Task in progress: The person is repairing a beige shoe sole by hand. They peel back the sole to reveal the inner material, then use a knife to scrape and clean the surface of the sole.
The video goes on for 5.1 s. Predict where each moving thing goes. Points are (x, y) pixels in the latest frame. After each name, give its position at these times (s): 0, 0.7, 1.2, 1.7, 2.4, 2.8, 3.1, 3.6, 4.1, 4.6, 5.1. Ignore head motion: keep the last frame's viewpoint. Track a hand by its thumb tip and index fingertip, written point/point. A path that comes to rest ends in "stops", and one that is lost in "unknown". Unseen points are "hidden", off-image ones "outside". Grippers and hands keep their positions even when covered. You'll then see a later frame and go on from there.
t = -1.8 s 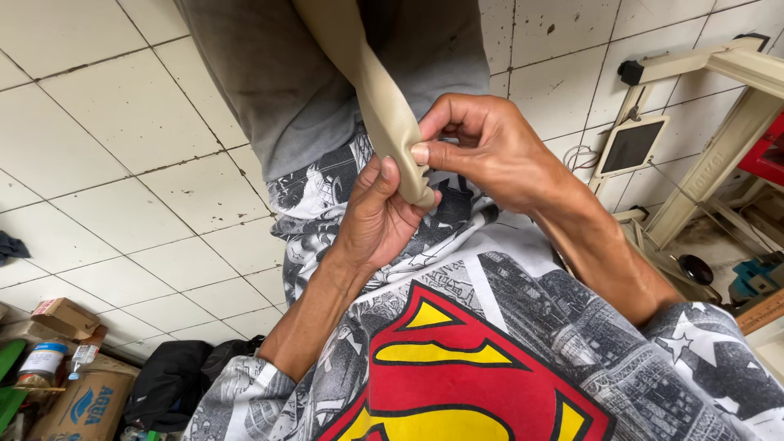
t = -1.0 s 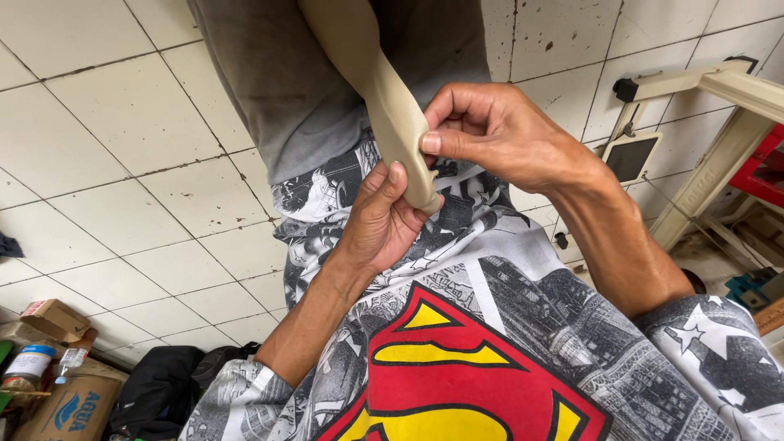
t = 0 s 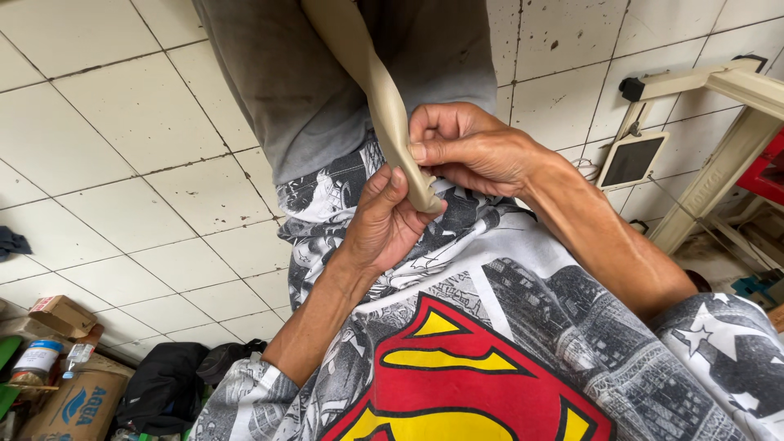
beige shoe sole: (380, 91) (387, 90) (384, 96) (360, 102) (352, 73) (422, 129) (408, 243) (334, 273) (350, 283) (367, 263) (366, 286)
left hand: (401, 173)/(418, 168) (405, 169)/(425, 145) (404, 173)/(418, 155) (379, 177)/(400, 170) (348, 126)/(397, 125) (429, 221)/(482, 189) (407, 312)/(360, 160) (245, 132)/(328, 144) (289, 144)/(352, 165) (304, 168)/(360, 155) (283, 191)/(346, 210)
right hand: (407, 157)/(407, 146) (420, 122)/(420, 118) (413, 134)/(412, 131) (375, 144)/(377, 142) (410, 217)/(416, 157) (471, 203)/(485, 190) (518, 299)/(512, 274) (367, 236)/(308, 203) (335, 251)/(345, 217) (407, 192)/(399, 155) (390, 234)/(391, 215)

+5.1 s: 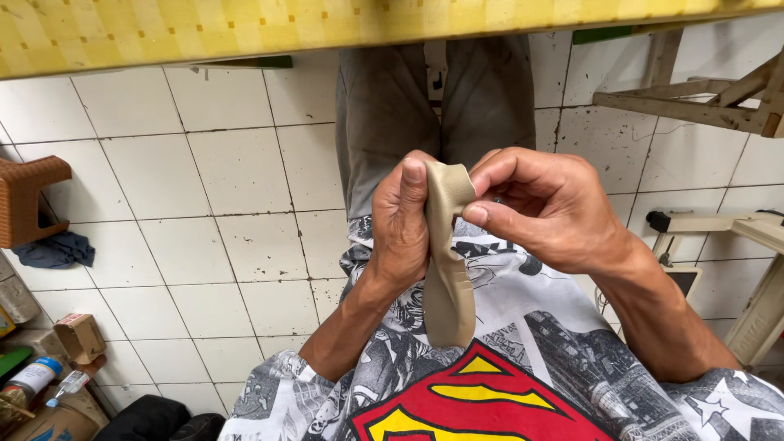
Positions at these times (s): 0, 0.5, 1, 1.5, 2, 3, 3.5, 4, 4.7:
beige shoe sole: (445, 251) (452, 253) (462, 235) (467, 238) (468, 237) (439, 237) (445, 239) (454, 237) (445, 204)
left hand: (413, 164)/(439, 198) (417, 166)/(438, 202) (438, 166)/(456, 184) (436, 174)/(462, 193) (435, 183)/(459, 188) (432, 158)/(428, 185) (434, 165)/(434, 193) (408, 147)/(452, 196) (409, 154)/(448, 178)
right hand: (471, 213)/(473, 200) (453, 206)/(464, 206) (507, 200)/(495, 187) (499, 198)/(508, 200) (487, 182)/(491, 198) (450, 191)/(444, 183) (451, 186)/(462, 193) (456, 200)/(466, 207) (455, 194)/(454, 183)

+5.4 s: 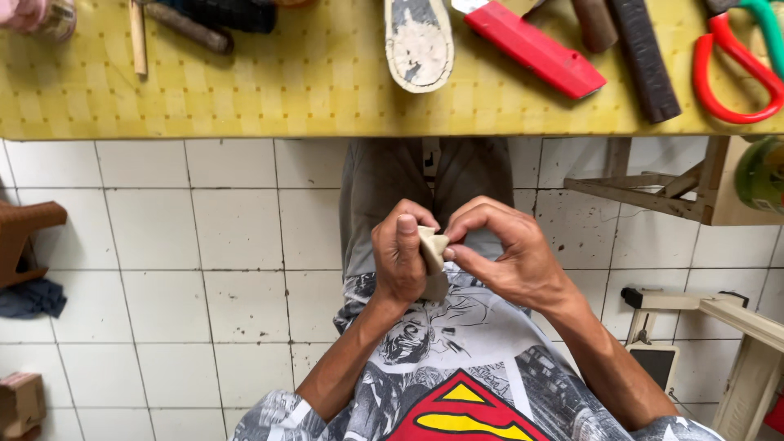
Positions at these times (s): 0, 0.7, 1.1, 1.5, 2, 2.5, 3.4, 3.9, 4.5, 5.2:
beige shoe sole: (434, 260) (427, 263) (426, 259) (427, 260) (425, 261) (430, 257) (434, 273) (436, 276) (448, 284) (445, 281)
left hand: (403, 217)/(435, 229) (389, 219)/(426, 233) (382, 219)/(422, 233) (382, 218)/(421, 235) (382, 216)/(422, 243) (403, 215)/(421, 247) (405, 233)/(434, 250) (408, 238)/(434, 255) (418, 254)/(444, 260) (413, 247)/(441, 256)
right hand: (441, 247)/(446, 239) (434, 255)/(436, 241) (432, 251)/(433, 241) (438, 249)/(434, 242) (435, 249)/(434, 251) (442, 249)/(450, 249) (443, 273)/(448, 261) (446, 273)/(448, 264) (463, 287)/(458, 275) (470, 281)/(456, 275)

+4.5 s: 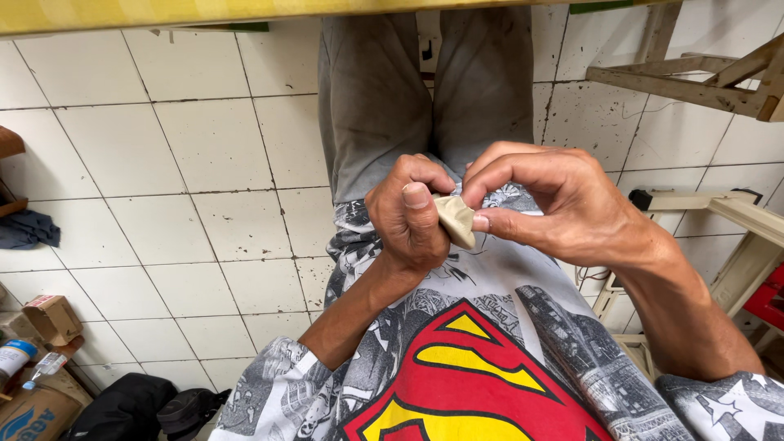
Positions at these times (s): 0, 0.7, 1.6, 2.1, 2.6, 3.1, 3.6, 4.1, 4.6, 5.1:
beige shoe sole: (453, 222) (449, 218) (434, 225) (446, 223) (445, 219) (445, 221) (450, 234) (454, 240) stops
left hand: (413, 188)/(447, 189) (406, 179)/(443, 184) (389, 181)/(432, 197) (399, 174)/(440, 191) (399, 172)/(439, 190) (400, 168)/(438, 195) (410, 184)/(445, 206) (415, 195)/(447, 208) (415, 193)/(449, 204) (415, 196)/(447, 215)
right hand: (472, 226)/(466, 209) (482, 217)/(464, 209) (473, 216)/(462, 206) (469, 228)/(473, 217) (465, 217)/(471, 210) (464, 211)/(473, 208) (464, 233)/(470, 238) (474, 236)/(473, 233) (482, 231)/(476, 227) (480, 231)/(487, 236)

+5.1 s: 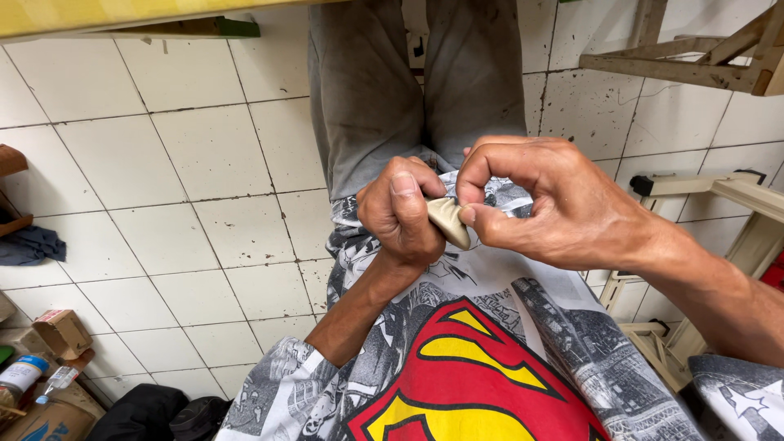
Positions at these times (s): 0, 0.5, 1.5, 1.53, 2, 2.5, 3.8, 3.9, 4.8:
beige shoe sole: (447, 222) (451, 232) (424, 211) (425, 211) (440, 179) (427, 188) (455, 197) (459, 196) (454, 180)
left hand: (401, 177)/(436, 196) (414, 184)/(444, 201) (441, 102)/(474, 110) (441, 102)/(474, 109) (402, 168)/(460, 96) (367, 159)/(450, 114) (421, 183)/(481, 101) (424, 180)/(484, 101) (412, 141)/(488, 75)
right hand: (469, 209)/(476, 214) (465, 225)/(472, 236) (429, 192)/(431, 131) (430, 191)/(431, 134) (439, 148)/(459, 106) (475, 143)/(444, 118) (482, 162)/(464, 143) (487, 164)/(472, 141) (494, 111)/(450, 134)

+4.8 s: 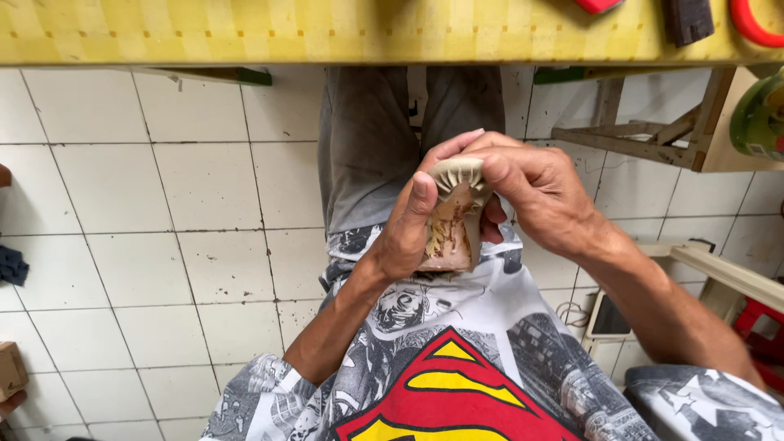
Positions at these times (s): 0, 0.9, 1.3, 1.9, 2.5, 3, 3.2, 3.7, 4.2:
beige shoe sole: (452, 217) (401, 188) (395, 189) (416, 214) (427, 247) (425, 249) (430, 256) (436, 264) (453, 267)
left hand: (423, 181)/(481, 138) (341, 146)/(407, 122) (337, 148)/(394, 126) (420, 125)/(459, 155) (416, 232)/(433, 241) (417, 249)/(420, 243) (419, 265)/(422, 257) (423, 261)/(422, 261) (448, 268)/(440, 266)
right hand: (488, 163)/(449, 180) (453, 174)/(451, 137) (426, 177)/(426, 179) (479, 168)/(461, 90) (434, 167)/(421, 147) (437, 224)/(421, 191) (442, 238)/(427, 215) (449, 248)/(438, 217) (469, 257)/(456, 233)

